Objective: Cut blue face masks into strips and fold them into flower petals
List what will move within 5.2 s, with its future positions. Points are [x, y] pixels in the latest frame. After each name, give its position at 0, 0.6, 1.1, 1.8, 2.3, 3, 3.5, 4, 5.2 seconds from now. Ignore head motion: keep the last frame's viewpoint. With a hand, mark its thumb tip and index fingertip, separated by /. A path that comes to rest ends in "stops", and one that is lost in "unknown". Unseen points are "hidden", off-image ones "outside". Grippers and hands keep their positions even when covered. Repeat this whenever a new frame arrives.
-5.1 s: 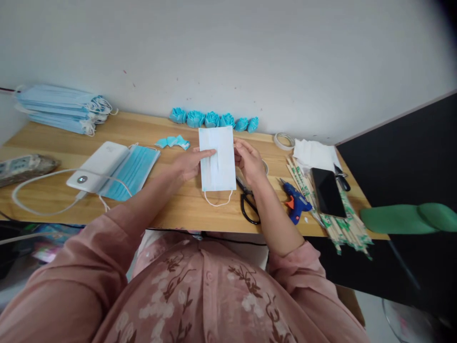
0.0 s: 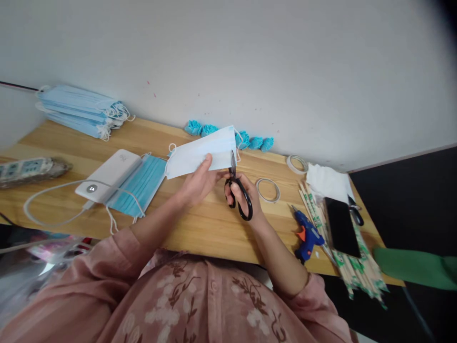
pale blue face mask: [202, 152] [203, 152] [219, 155] [212, 177] [213, 171] [217, 164] [224, 163] [222, 163] [215, 165]
large black scissors: [236, 185] [236, 184] [252, 177] [247, 192] [245, 186] [256, 186] [259, 182] [257, 182] [253, 184]
left hand: [213, 149]/[230, 148] [213, 149]/[228, 145] [228, 165]/[240, 167] [211, 153]/[214, 153] [214, 161]/[214, 162] [228, 151]/[215, 153] [237, 156]/[230, 155] [243, 149]/[233, 149] [237, 159]/[228, 156]
right hand: [231, 183]/[226, 179] [229, 182]/[227, 179] [240, 177]/[240, 172] [237, 197]/[234, 186] [235, 190]/[233, 180] [252, 191]/[241, 182] [254, 182]/[246, 178] [251, 184]/[246, 182] [245, 184]/[238, 177]

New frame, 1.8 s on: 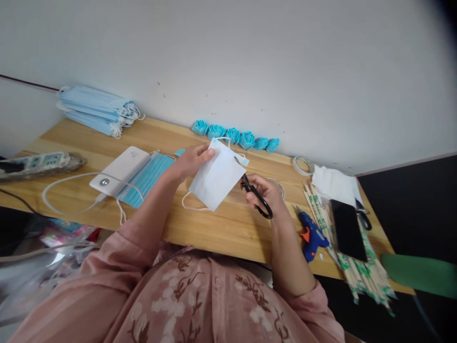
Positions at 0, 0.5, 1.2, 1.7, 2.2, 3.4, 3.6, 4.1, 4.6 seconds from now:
pale blue face mask: [218, 174] [218, 168] [223, 162] [229, 161] [228, 161] [221, 163] stops
large black scissors: [252, 190] [250, 184] [261, 184] [264, 180] [262, 180] [257, 182] stops
left hand: [218, 151]/[220, 151] [220, 159]/[220, 160] [235, 149]/[222, 151] [242, 155]/[235, 153] [249, 148]/[239, 148] [243, 157]/[234, 154] stops
right hand: [242, 194]/[239, 184] [240, 187]/[238, 179] [257, 188]/[246, 181] [259, 180]/[251, 177] [256, 182]/[251, 180] [250, 182]/[243, 176] [250, 182]/[245, 178] [249, 182]/[244, 178] [251, 183]/[247, 182]

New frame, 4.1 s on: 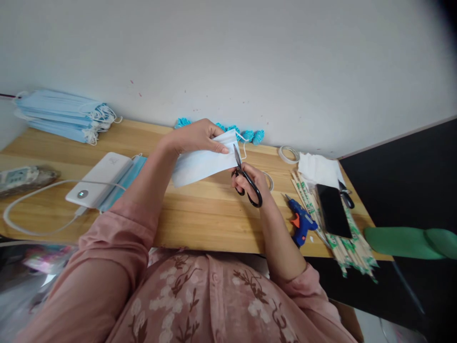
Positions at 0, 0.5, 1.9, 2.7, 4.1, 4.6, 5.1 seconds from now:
left hand: [228, 153]/[219, 153] [226, 153]/[219, 151] [226, 143]/[222, 141] [222, 137]/[211, 140] [227, 153]/[218, 152] [228, 155]/[218, 153] [229, 157]/[222, 156]

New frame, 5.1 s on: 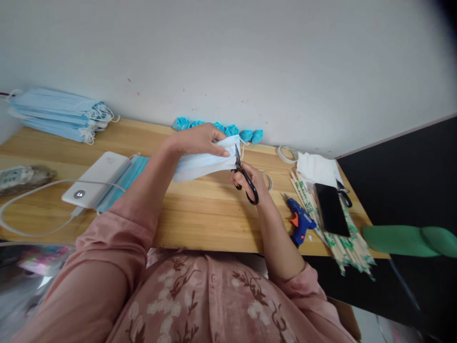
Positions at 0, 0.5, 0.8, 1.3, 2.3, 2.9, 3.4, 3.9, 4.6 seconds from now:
left hand: [228, 157]/[222, 156] [230, 157]/[224, 155] [230, 147]/[221, 150] [227, 145]/[216, 148] stops

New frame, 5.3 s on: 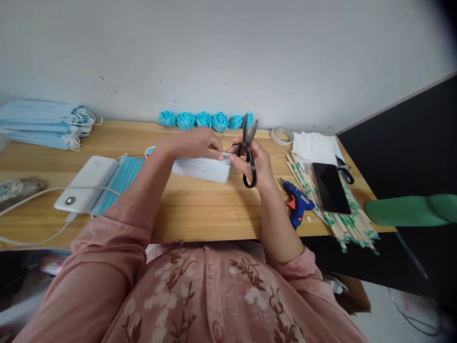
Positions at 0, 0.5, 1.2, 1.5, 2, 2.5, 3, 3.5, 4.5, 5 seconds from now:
pale blue face mask: [202, 168] [234, 147] [203, 149] [191, 137] [166, 132] [163, 130] [173, 132] stops
large black scissors: [246, 151] [266, 146] [243, 153] [235, 157] [234, 160] [220, 172] stops
left hand: [223, 159]/[215, 162] [230, 158]/[220, 176] [216, 151]/[217, 147] [208, 147]/[207, 141] [186, 139]/[182, 131] [182, 137]/[181, 133] [193, 146]/[190, 137] stops
right hand: [228, 157]/[234, 143] [249, 144]/[253, 134] [225, 154]/[231, 144] [217, 157]/[221, 147] [219, 158]/[217, 151] [206, 173]/[212, 170] [207, 171]/[214, 169] [207, 171]/[214, 169] [208, 169]/[210, 151] [207, 170]/[211, 149]

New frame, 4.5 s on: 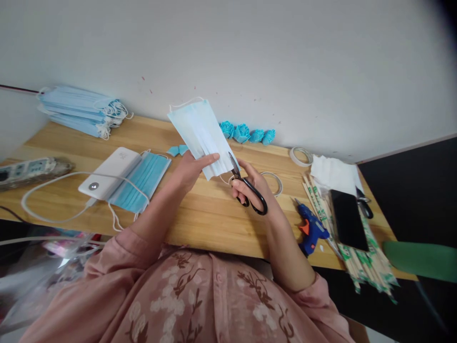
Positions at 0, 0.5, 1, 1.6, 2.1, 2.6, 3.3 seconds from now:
pale blue face mask: [201, 138] [200, 138] [199, 137] [197, 136] [193, 134] [209, 144] [210, 145]
left hand: [220, 155]/[215, 148] [219, 154]/[215, 147] [219, 154]/[215, 146] [219, 153]/[213, 147] [217, 153]/[211, 143] [227, 164]/[221, 155] [227, 164]/[222, 156]

